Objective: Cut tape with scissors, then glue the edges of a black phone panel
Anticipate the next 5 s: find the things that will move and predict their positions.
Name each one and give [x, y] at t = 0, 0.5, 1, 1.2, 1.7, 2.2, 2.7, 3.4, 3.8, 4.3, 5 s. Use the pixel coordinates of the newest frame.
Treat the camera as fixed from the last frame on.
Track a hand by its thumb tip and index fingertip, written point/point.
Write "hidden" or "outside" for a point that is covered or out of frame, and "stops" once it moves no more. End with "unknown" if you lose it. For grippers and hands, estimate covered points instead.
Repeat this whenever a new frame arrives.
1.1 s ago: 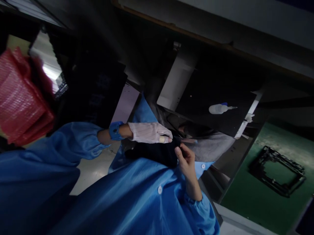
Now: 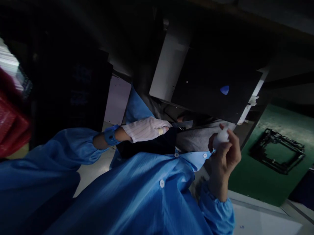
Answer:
black phone panel: [151, 142] [151, 144] [151, 144] [151, 145] [151, 145] [151, 144] [150, 143] [146, 140] [143, 137] [141, 135] [140, 134]
white glue bottle: [221, 138] [200, 152] [200, 151] [200, 152] [199, 154] [197, 156] [193, 157] [186, 157] [183, 157] [183, 159] [189, 163]
left hand: [165, 127]/[170, 127] [166, 128]/[173, 127] [166, 129]/[172, 128] [166, 129]/[172, 128] [166, 129]/[172, 128] [167, 128]/[173, 129] [166, 127]/[172, 128] [161, 122]/[167, 121] [153, 117]/[160, 116] [145, 112]/[152, 111] [145, 112]/[151, 112]
right hand: [224, 139]/[218, 126] [191, 149]/[197, 152] [189, 147]/[196, 149] [189, 147]/[197, 149] [188, 150]/[195, 151] [185, 150]/[193, 154] [183, 152]/[191, 154] [177, 153]/[185, 156] [175, 154]/[183, 156] [174, 155]/[181, 157] [184, 158]/[189, 161]

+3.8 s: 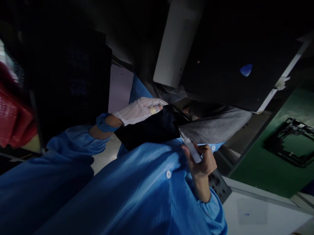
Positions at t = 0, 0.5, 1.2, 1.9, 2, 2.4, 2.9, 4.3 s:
black phone panel: [148, 129] [146, 126] [145, 125] [156, 139] [156, 139] [158, 142] [162, 144] [165, 159]
white glue bottle: [192, 149] [191, 151] [199, 156] [245, 70] stops
left hand: [158, 106]/[166, 105] [150, 102]/[158, 101] [149, 102]/[157, 101] [172, 123]/[180, 123] [173, 125]/[180, 126] [176, 129]/[177, 137] [188, 133]/[168, 139] [182, 147]/[167, 151]
right hand: [182, 146]/[191, 148] [182, 147]/[189, 149] [193, 151]/[197, 153] [233, 72]/[244, 70] [232, 73]/[245, 71] [272, 79]/outside [202, 134]/[195, 143] [198, 156]/[195, 162]

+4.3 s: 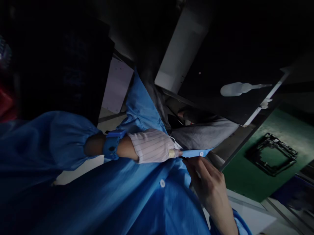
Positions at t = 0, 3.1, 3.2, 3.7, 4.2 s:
black phone panel: [157, 162] [154, 144] stops
right hand: [189, 161]/[185, 167] [181, 149]/[178, 155] [180, 149]/[178, 154] [179, 149]/[176, 153] [178, 149]/[175, 155]

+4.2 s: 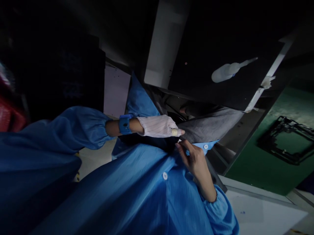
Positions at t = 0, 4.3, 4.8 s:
black phone panel: [151, 141] [149, 132] [148, 130]
right hand: [177, 144]/[176, 151] [171, 149]/[169, 150] [175, 147]/[173, 149]

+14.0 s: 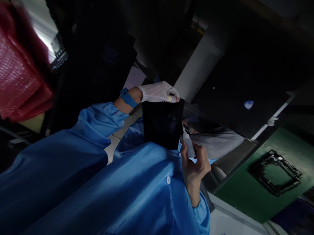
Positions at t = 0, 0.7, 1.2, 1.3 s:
black phone panel: [162, 123] [159, 121] [157, 119] [156, 119]
white glue bottle: [189, 144] [185, 152] [184, 157] [184, 158]
left hand: [178, 101]/[175, 102] [170, 97]/[169, 97] [164, 95]/[167, 95] [164, 94]/[167, 94]
right hand: [184, 143]/[186, 144] [181, 151]/[182, 151] [181, 157]/[181, 159] [180, 158]/[181, 160]

